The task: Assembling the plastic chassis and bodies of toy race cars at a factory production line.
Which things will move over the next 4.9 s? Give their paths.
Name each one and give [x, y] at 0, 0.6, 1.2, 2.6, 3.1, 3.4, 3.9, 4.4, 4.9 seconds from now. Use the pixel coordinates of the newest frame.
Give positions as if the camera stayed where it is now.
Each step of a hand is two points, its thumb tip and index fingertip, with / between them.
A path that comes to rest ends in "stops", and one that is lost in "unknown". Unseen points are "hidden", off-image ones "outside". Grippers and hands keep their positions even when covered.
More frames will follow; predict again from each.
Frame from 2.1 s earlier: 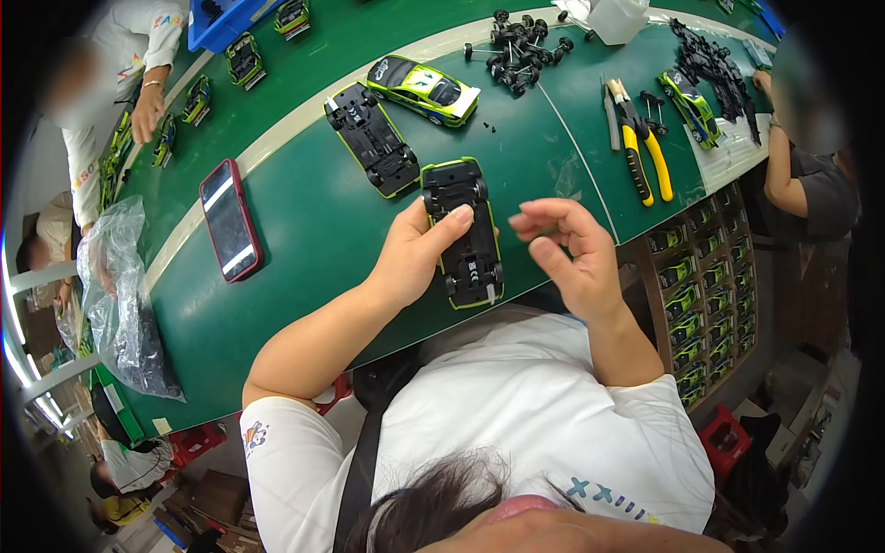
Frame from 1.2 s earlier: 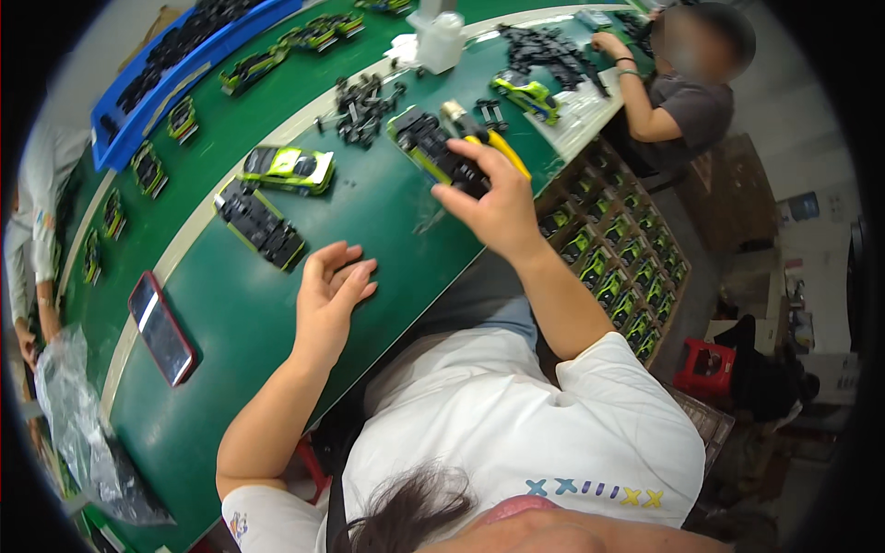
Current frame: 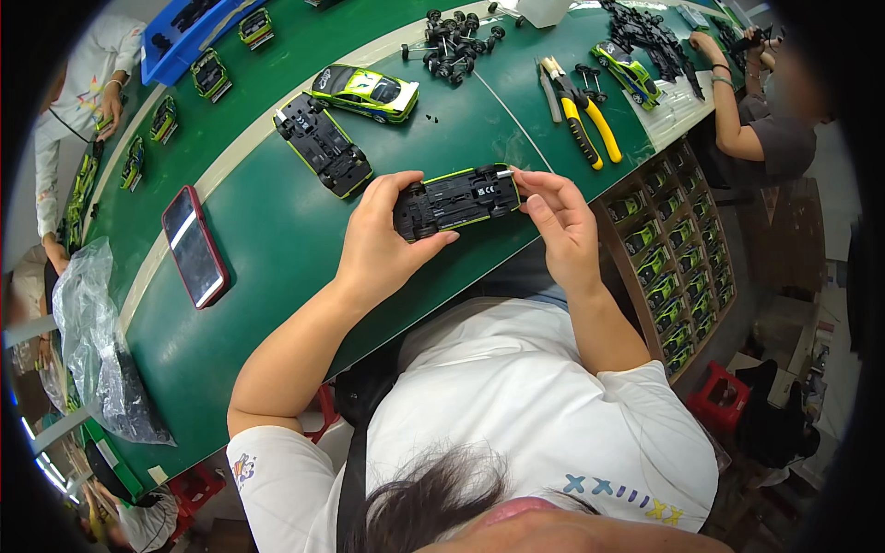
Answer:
lime green toy race car with black chassis: [456, 202] [459, 200] [459, 201] [521, 75] stops
lime green toy race car with black chassis: [626, 75] [626, 75] [626, 75] [626, 75] [621, 66] [638, 66] [441, 218] [437, 226] [426, 212]
left hand: [445, 235]/[418, 176] [446, 235]/[418, 174] [462, 233]/[424, 165] [426, 212]/[422, 200] [425, 213]/[422, 200] [425, 220]/[424, 210] [439, 208]/[454, 200] [443, 210]/[450, 198] [427, 192]/[439, 189]
right hand: [529, 198]/[524, 172] [530, 188]/[530, 157] [514, 206]/[522, 171] [501, 94]/[539, 69] [606, 69]/[634, 53] [620, 79]/[634, 63] [482, 180]/[419, 208] [542, 200]/[484, 169] [579, 224]/[496, 188]

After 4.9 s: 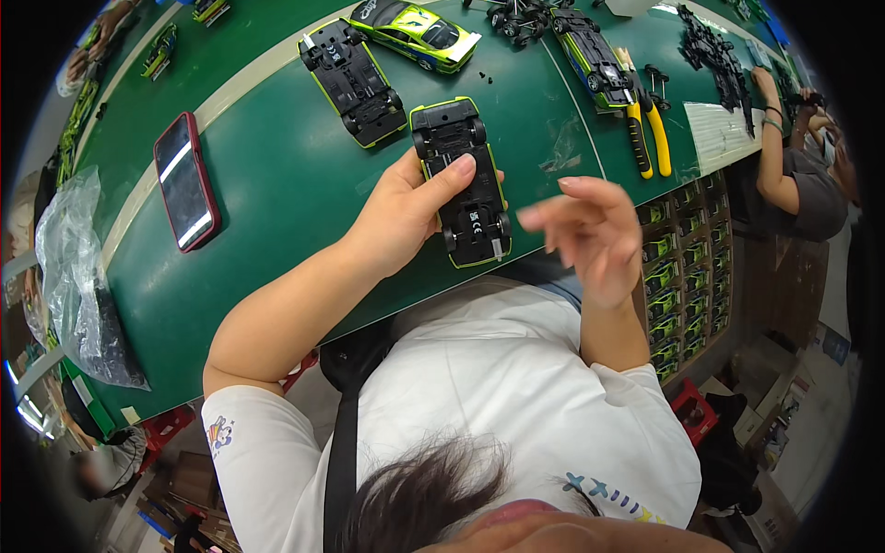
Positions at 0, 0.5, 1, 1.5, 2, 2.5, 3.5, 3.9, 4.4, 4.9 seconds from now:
lime green toy race car with black chassis: [462, 182] [442, 170] [499, 202] [494, 216] [490, 214] [482, 210] [451, 185] [448, 206] [456, 207] [472, 217]
left hand: [466, 159]/[476, 156] [447, 152]/[452, 141] [432, 145]/[472, 156] [498, 219]/[501, 191] [497, 216]/[496, 200] [483, 208]/[482, 184] [469, 204]/[449, 146] [471, 212]/[454, 156] [449, 205]/[449, 127] [428, 198]/[401, 94]
right hand: [632, 243]/[544, 174] [452, 267]/[502, 166] [538, 229]/[551, 152] [514, 209]/[520, 133] [501, 195]/[499, 142] [494, 190]/[499, 130] [434, 230]/[522, 107] [427, 244]/[513, 130] [425, 244]/[522, 156] [407, 242]/[504, 151]

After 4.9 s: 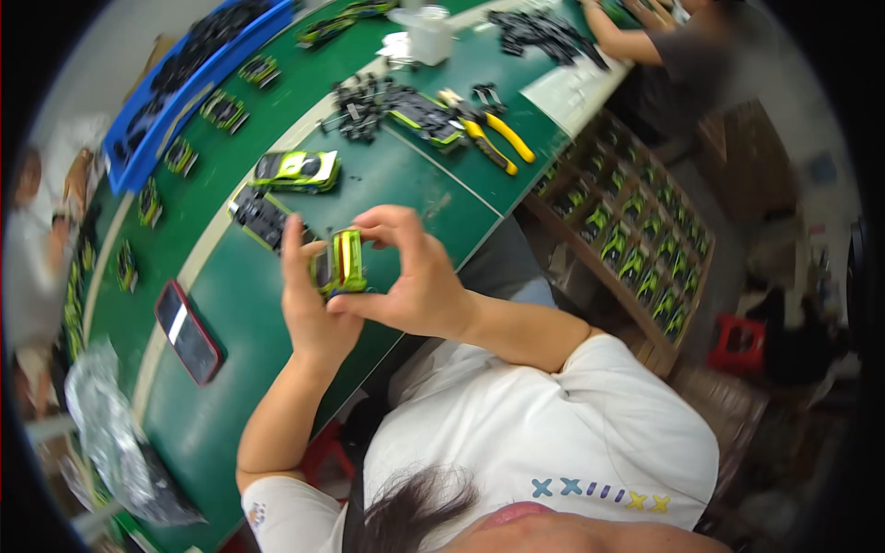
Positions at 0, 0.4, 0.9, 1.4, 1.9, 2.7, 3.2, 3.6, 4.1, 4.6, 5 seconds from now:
left hand: [352, 278]/[295, 216] [346, 271]/[284, 214] [354, 273]/[327, 228] [365, 287]/[309, 222] [351, 286]/[291, 230] [347, 284]/[288, 216] [355, 280]/[290, 215] [354, 278]/[314, 230] [343, 274]/[317, 243] stops
right hand: [336, 308]/[362, 219] [321, 306]/[361, 235] [332, 305]/[365, 236] [342, 317]/[375, 234] [334, 318]/[349, 227] [341, 305]/[359, 220] [344, 311]/[365, 214] [337, 309]/[352, 202] [334, 306]/[348, 205] [329, 300]/[343, 204] [330, 292]/[343, 197]

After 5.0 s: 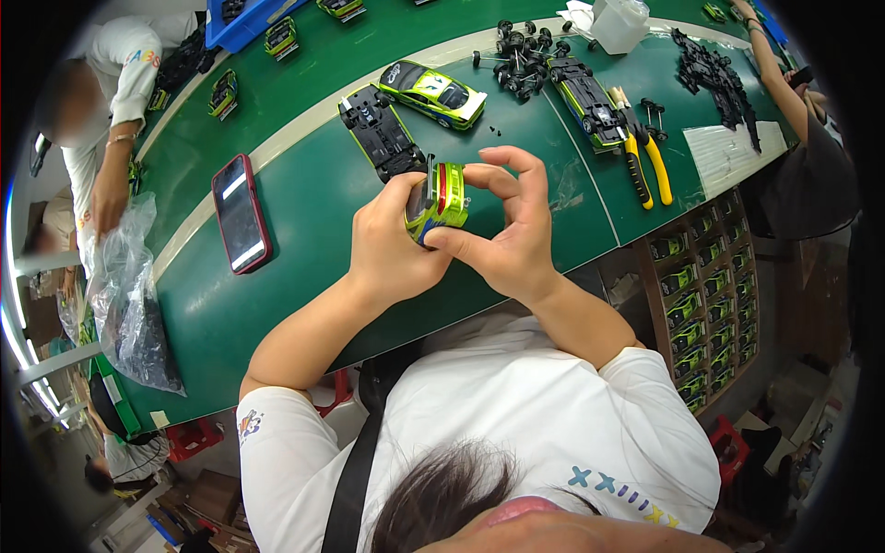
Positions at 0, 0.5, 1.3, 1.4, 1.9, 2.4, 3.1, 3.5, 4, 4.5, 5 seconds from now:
lime green toy race car with black chassis: [437, 202] [449, 243] [453, 234] [452, 235] [459, 244] [465, 255] [465, 259] [466, 272] [461, 287] [476, 263] [484, 243]
left hand: [446, 230]/[431, 184] [466, 234]/[474, 205] [473, 233]/[472, 202] [472, 235]/[471, 202] [473, 240]/[480, 210] [481, 246]/[492, 215] [422, 183]/[502, 217] [411, 176]/[509, 239] [433, 182]/[506, 261] [470, 242]/[490, 224] [485, 273]/[478, 207]
right hand: [424, 246]/[484, 155] [524, 288]/[520, 174] [562, 264]/[509, 183] [553, 256]/[511, 183] [508, 220]/[521, 170] [517, 216]/[517, 173] [519, 217]/[511, 176] [511, 270]/[494, 184] [511, 290]/[481, 219] [517, 280]/[502, 209] [509, 271]/[510, 199]

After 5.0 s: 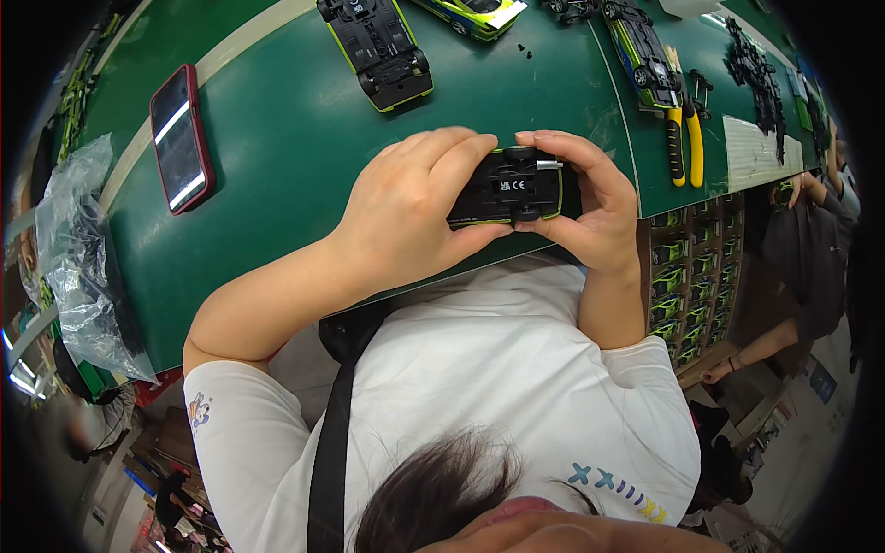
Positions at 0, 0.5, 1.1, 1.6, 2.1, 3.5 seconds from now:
lime green toy race car with black chassis: [491, 188] [489, 191] [488, 191] [498, 182] [502, 178] [500, 263]

